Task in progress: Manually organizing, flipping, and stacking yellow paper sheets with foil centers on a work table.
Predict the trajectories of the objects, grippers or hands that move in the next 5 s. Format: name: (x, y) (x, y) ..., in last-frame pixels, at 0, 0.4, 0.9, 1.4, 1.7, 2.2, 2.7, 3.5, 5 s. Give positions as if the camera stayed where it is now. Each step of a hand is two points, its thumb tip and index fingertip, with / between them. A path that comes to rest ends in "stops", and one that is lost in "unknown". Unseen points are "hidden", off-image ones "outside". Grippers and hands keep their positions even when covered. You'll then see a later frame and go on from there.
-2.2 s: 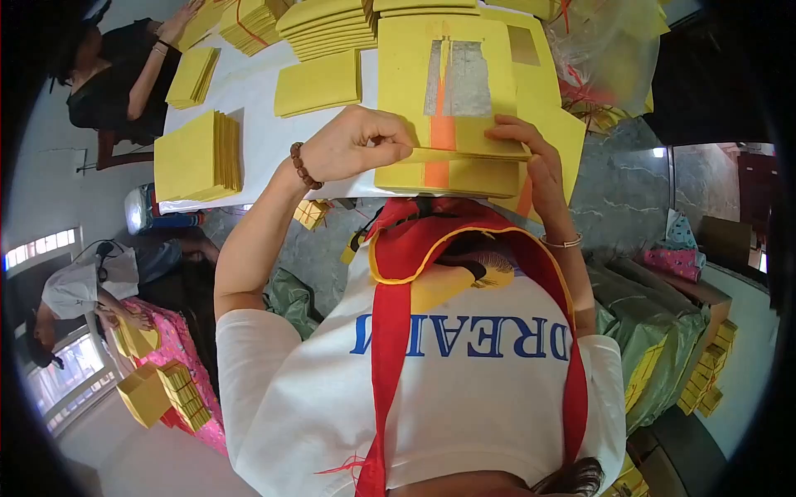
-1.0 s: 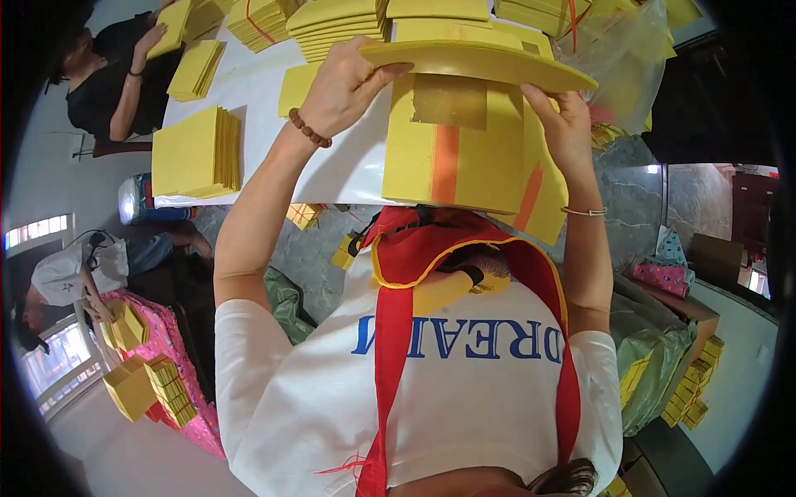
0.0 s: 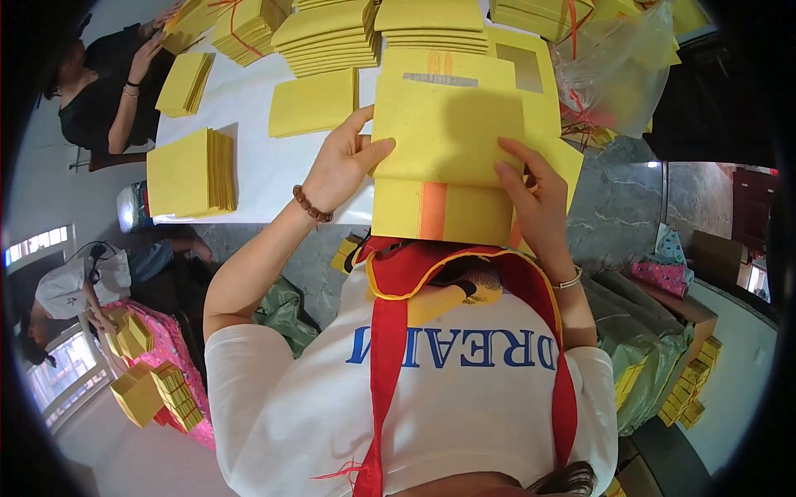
yellow foil-centered paper bundle: (448, 134) (448, 137) (448, 137) (446, 138) (447, 136) (445, 132) (317, 75) (315, 104) (308, 102)
yellow foil-centered paper bundle: (442, 209) (442, 209) (442, 209) (442, 209) (442, 209) (442, 209) (442, 209) (442, 209) (447, 148)
left hand: (394, 142)/(389, 112) (390, 147)/(374, 98) (390, 145)/(384, 103) (469, 178)/(486, 125) (465, 180)/(483, 131) (449, 179)/(473, 141) (288, 106)/(298, 70) (314, 134)/(327, 102) (404, 207)/(410, 199)
right hand: (500, 169)/(502, 146) (495, 173)/(497, 153) (495, 174)/(495, 157) (489, 181)/(491, 160) (467, 231)/(465, 187) (539, 191)/(521, 163) (522, 193)/(519, 186) (523, 189)/(518, 182) (514, 175)/(502, 173)

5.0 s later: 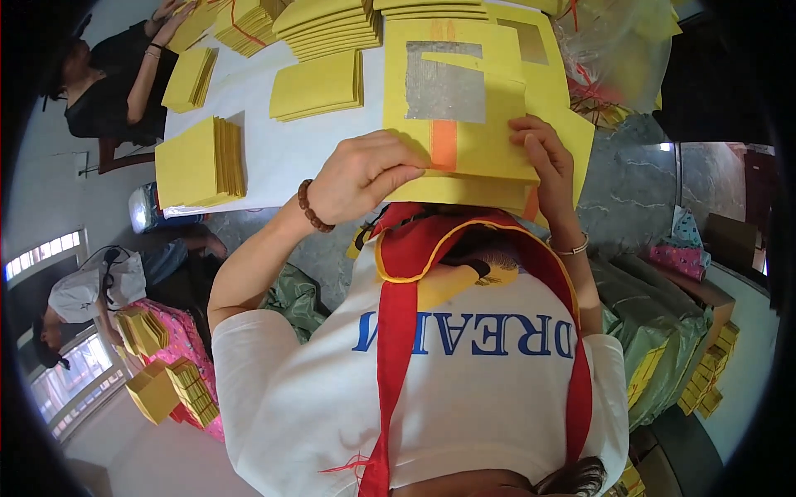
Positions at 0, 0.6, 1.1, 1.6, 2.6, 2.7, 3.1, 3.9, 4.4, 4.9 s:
yellow foil-centered paper bundle: (450, 97) (449, 98) (450, 95) (455, 123) (444, 139) (444, 139) (445, 139) (454, 103) stops
torn yellow paper strip: (463, 62) (463, 62) (463, 62) (463, 62) (480, 84) (501, 92) hidden hidden hidden hidden
left hand: (413, 174)/(419, 166) (409, 164)/(406, 165) (412, 157)/(411, 161) (396, 158)/(412, 122) (389, 181)/(407, 158) (390, 183)/(406, 157) (385, 175)/(407, 157) (397, 128)/(399, 130) (398, 116)/(380, 84) (402, 103)/(386, 61)
right hand: (525, 140)/(513, 140) (530, 136)/(512, 138) (524, 150)/(514, 138) (511, 157)/(519, 137) (519, 105)/(526, 101) (525, 102)/(531, 100) (553, 96)/(557, 95) (513, 135)/(515, 111) (501, 127)/(502, 107) (500, 127)/(502, 109)

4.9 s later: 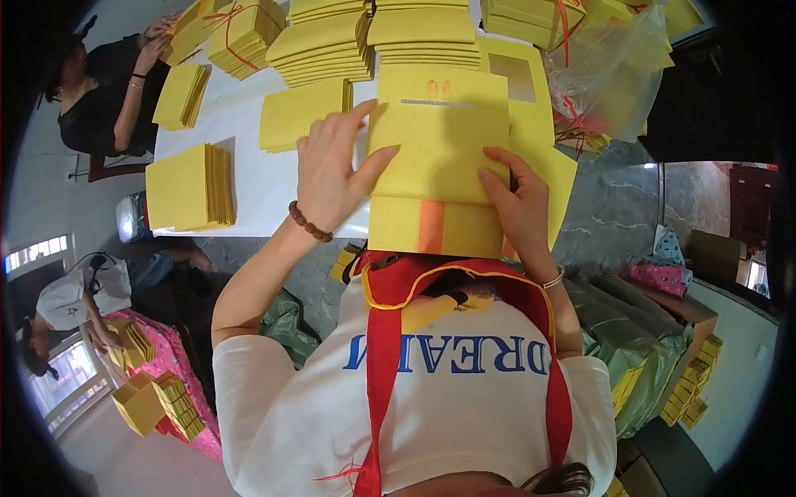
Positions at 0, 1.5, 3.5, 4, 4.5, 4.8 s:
yellow foil-centered paper bundle: (439, 153) (436, 151) (302, 112) stops
yellow foil-centered paper bundle: (437, 226) (437, 226) (437, 226) (435, 181) stops
left hand: (390, 153)/(377, 109) (445, 192)/(465, 154) (375, 226)/(387, 186) (390, 235)/(391, 226) (388, 223)/(384, 218) (385, 218)/(385, 217)
right hand: (483, 174)/(486, 155) (529, 199)/(518, 178) (493, 199)/(489, 186) (509, 195)/(491, 188) unknown

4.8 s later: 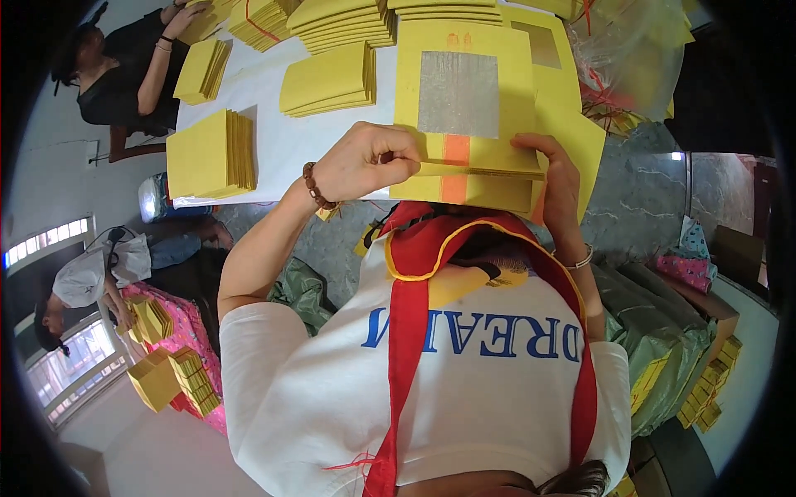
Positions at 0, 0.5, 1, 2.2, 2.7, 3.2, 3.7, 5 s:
yellow foil-centered paper bundle: (463, 104) (464, 100) (463, 147) (462, 107) (462, 106) (461, 107) (465, 105) (325, 74)
left hand: (408, 168)/(408, 168) (408, 167)/(422, 146) (400, 180)/(422, 160) (409, 112)/(386, 78) (465, 112)/(475, 78) (483, 145)/(499, 101) (473, 165)/(495, 126) (319, 101)/(338, 72)
right hand: (547, 156)/(521, 143) (512, 166)/(514, 143) (511, 199)/(516, 175) (509, 128)/(514, 106) (509, 126)/(515, 104) (502, 160)/(509, 127) (499, 188)/(500, 146) (547, 147)/(539, 132)

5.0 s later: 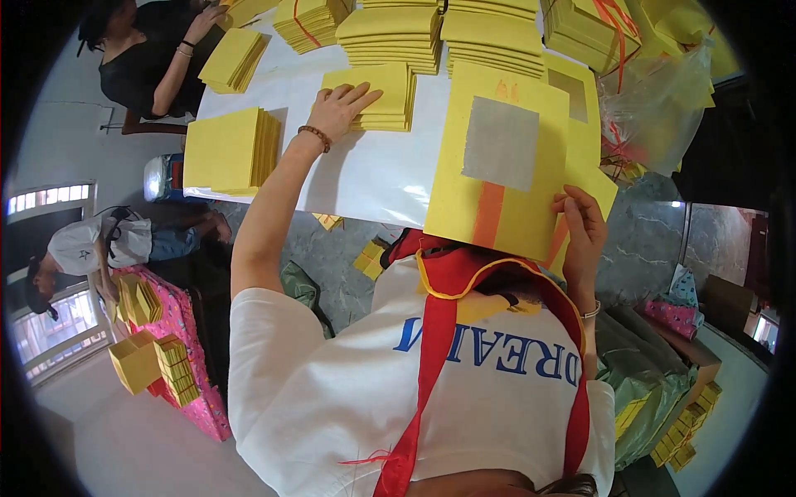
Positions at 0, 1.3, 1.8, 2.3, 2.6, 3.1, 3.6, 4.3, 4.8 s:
yellow foil-centered paper bundle: (500, 155) (500, 155) (502, 152) (501, 151) (502, 149) (505, 142) (496, 183) (500, 151) (501, 147)
left hand: (351, 116)/(376, 91) (444, 232)/(463, 192) (449, 216)/(447, 208) (444, 208)/(444, 204) (444, 200)/(441, 199) (431, 169)/(462, 144) (435, 209)/(452, 192) (445, 160)/(433, 175) (444, 152)/(420, 164)
right hand: (569, 202)/(563, 187) (554, 197)/(550, 183) (555, 196)/(549, 183) (556, 196)/(549, 182) (555, 207)/(550, 190) (547, 200)/(548, 189) (534, 239)/(539, 224) (540, 181)/(548, 157) (539, 169)/(548, 147)

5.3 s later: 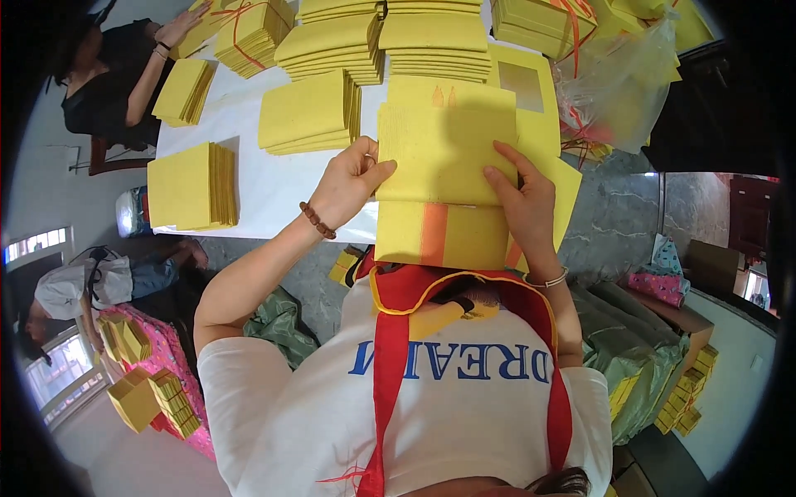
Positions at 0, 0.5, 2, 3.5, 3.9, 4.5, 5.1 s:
yellow foil-centered paper bundle: (446, 153) (449, 157) (333, 71) (303, 117) stops
yellow foil-centered paper bundle: (442, 234) (442, 234) (442, 234) (442, 234) (442, 234) (447, 155) (447, 208)
left hand: (391, 166)/(382, 166) (461, 178)/(467, 141) (321, 109)/(342, 71) (343, 170)/(363, 123) (403, 260)/(424, 227) (400, 216)/(400, 209) (384, 236)/(402, 214)
right hand: (488, 170)/(495, 148) (486, 171)/(493, 151) (524, 210)/(520, 189) (498, 212)/(499, 201) (498, 207)/(498, 202) (501, 219)/(498, 201) (496, 253)/(498, 237)

